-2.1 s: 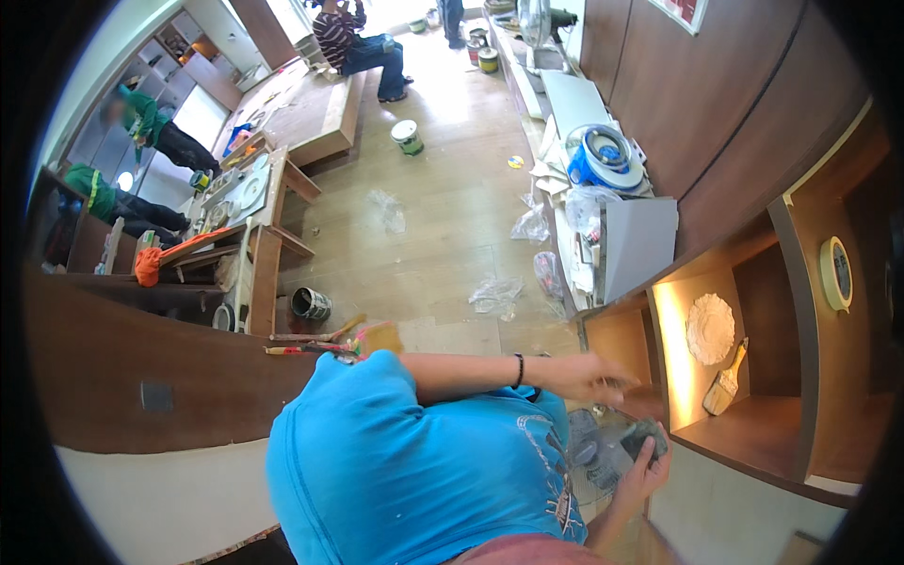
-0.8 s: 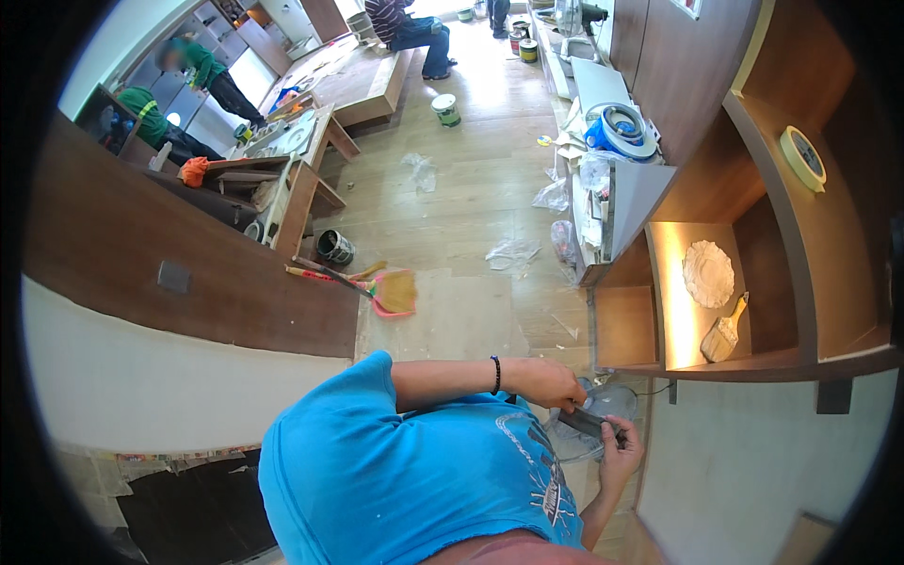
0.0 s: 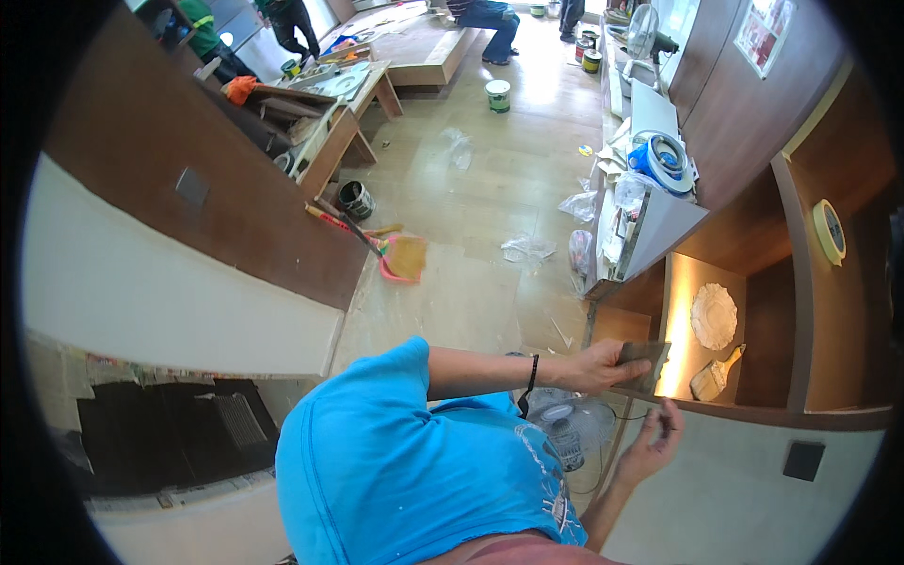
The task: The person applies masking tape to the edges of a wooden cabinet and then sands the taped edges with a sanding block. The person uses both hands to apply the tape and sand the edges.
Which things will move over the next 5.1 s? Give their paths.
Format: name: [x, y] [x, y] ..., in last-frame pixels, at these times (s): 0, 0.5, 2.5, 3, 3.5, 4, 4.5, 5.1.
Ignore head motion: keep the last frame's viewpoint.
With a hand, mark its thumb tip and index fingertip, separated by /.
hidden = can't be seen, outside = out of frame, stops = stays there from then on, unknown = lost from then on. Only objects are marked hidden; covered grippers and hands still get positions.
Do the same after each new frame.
dark gray sanding block: [644, 364] [631, 423] [609, 373] [608, 383] [602, 377] [488, 228] [427, 299] [447, 392]
left hand: [644, 369]/[646, 374] [633, 427]/[635, 421] [613, 375]/[607, 376] [610, 388]/[605, 385] [609, 381]/[608, 377] [498, 209]/[499, 210] [437, 287]/[439, 243] [480, 470]/[479, 468]
right hand: [653, 411]/[666, 403] [837, 414]/[849, 392] [848, 425]/[850, 424] unknown

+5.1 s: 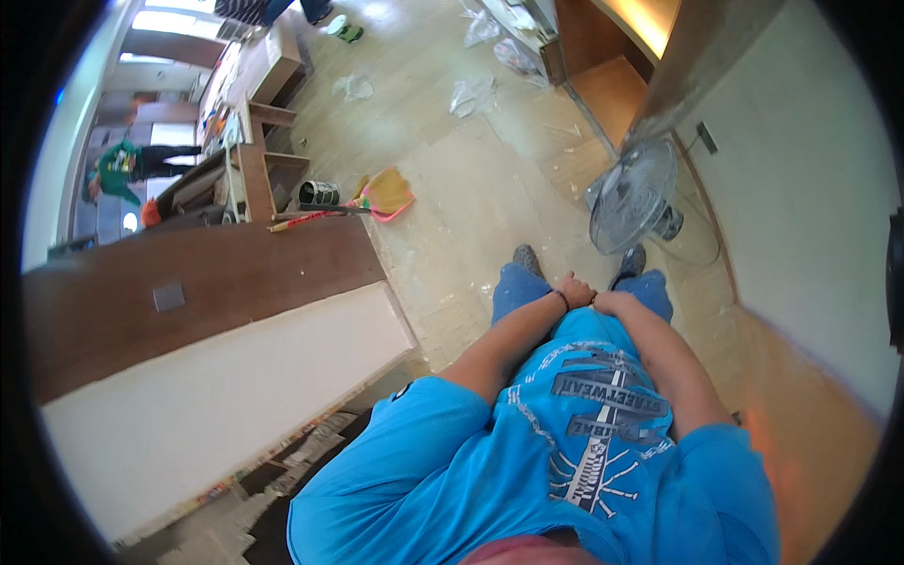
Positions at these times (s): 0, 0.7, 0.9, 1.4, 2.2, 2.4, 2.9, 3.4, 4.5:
dark gray sanding block: [442, 208] [536, 276] [555, 290] [477, 260] [416, 273] [425, 375] [460, 390] [379, 304] [544, 11]
left hand: [587, 297]/[587, 297] [571, 281]/[581, 274] [557, 293]/[569, 282] [483, 263]/[484, 260] [415, 266]/[417, 265] [419, 358]/[423, 359] [452, 380]/[457, 388] [377, 295]/[379, 301] [549, 7]/[554, 13]
right hand: [592, 314]/[597, 309] [593, 296]/[594, 290] [606, 328]/[600, 320] [605, 298]/[604, 284] [316, 11]/[325, 3] [293, 32]/[299, 21] [325, 121]/[324, 102] [556, 205]/[562, 184] unknown

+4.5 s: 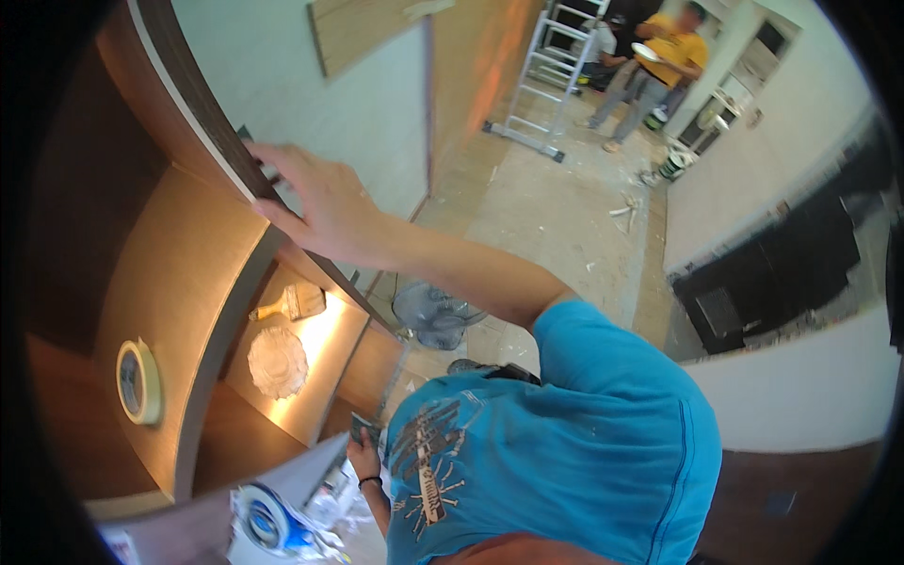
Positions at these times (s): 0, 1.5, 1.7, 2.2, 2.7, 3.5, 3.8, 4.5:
dark gray sanding block: [364, 431] [350, 313] [344, 310] [337, 320] [304, 291] [194, 163] [207, 156] [199, 69]
left hand: [361, 426]/[359, 425] [356, 315]/[355, 278] [350, 314]/[348, 279] [348, 315]/[342, 280] [319, 287]/[295, 253] [266, 192]/[155, 149] [256, 192]/[180, 145] [268, 26]/outside

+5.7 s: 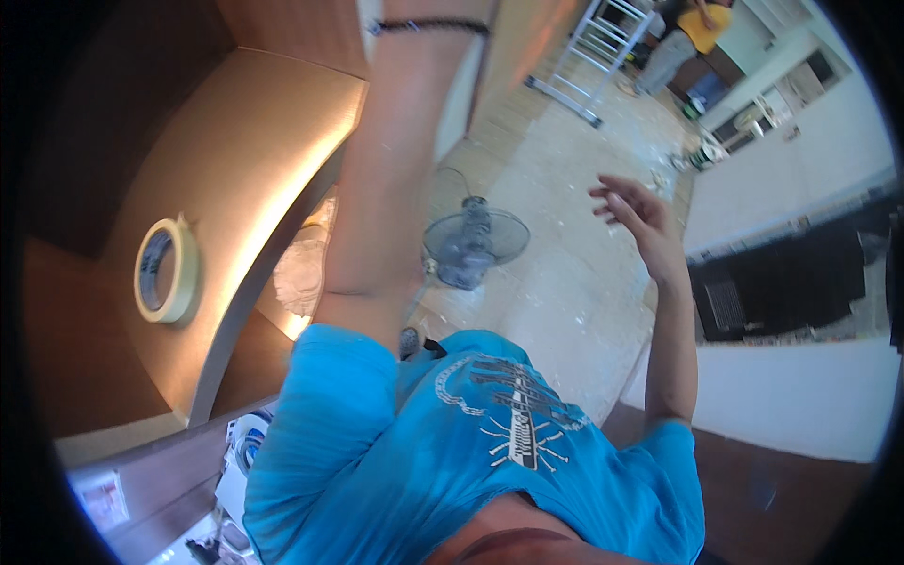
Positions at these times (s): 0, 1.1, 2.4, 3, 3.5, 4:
dark gray sanding block: hidden [429, 284] [555, 390] [586, 337] [550, 328] hidden
right hand: [607, 196]/[595, 178] [508, 313]/[500, 310] [573, 320]/[575, 316] [652, 306]/[645, 324] [651, 308]/[644, 322] [648, 313]/[642, 326]

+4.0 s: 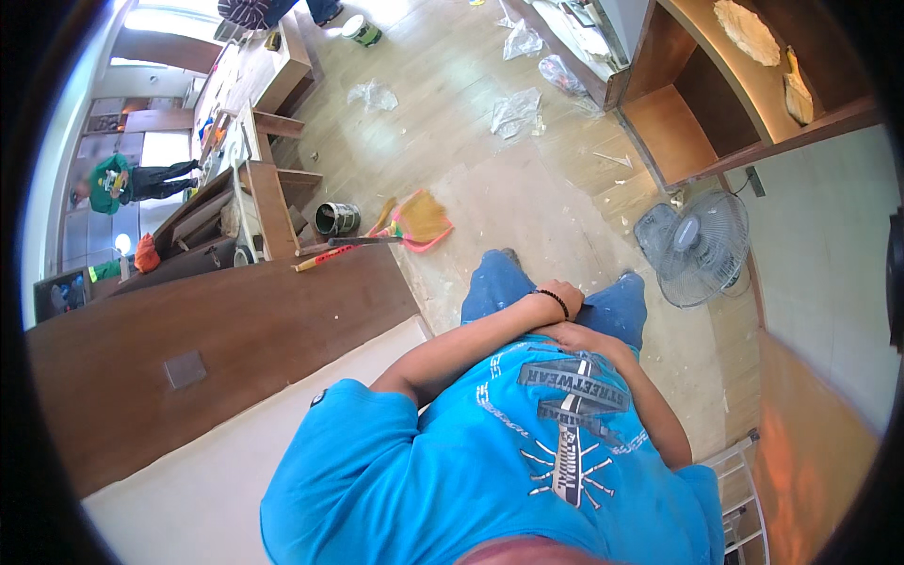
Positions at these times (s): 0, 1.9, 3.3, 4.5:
dark gray sanding block: hidden [473, 190] [840, 145] [761, 139]
left hand: [573, 309]/[571, 304] [465, 204]/[460, 193] [825, 126]/[835, 140] [758, 124]/[769, 146]
right hand: [536, 348]/[521, 334] [612, 313]/[616, 296] unknown

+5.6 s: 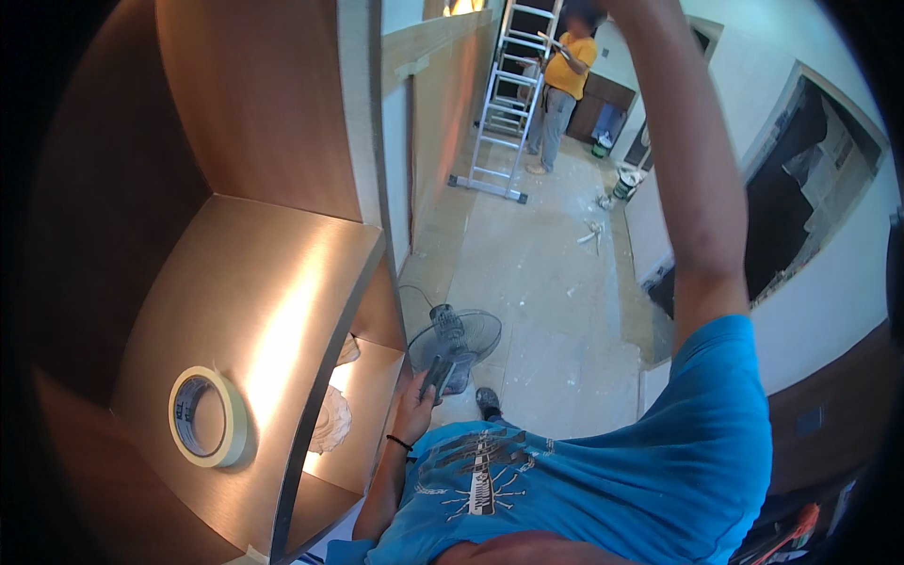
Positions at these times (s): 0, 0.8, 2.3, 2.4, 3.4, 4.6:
dark gray sanding block: [435, 379] [440, 374] [432, 376] [431, 375] [430, 379] [449, 331]
left hand: [431, 387]/[431, 369] [441, 382]/[439, 365] [429, 386]/[426, 370] [428, 387]/[425, 370] [425, 390]/[424, 375] [444, 346]/[437, 323]
right hand: outside [433, 71]/[304, 12] unknown

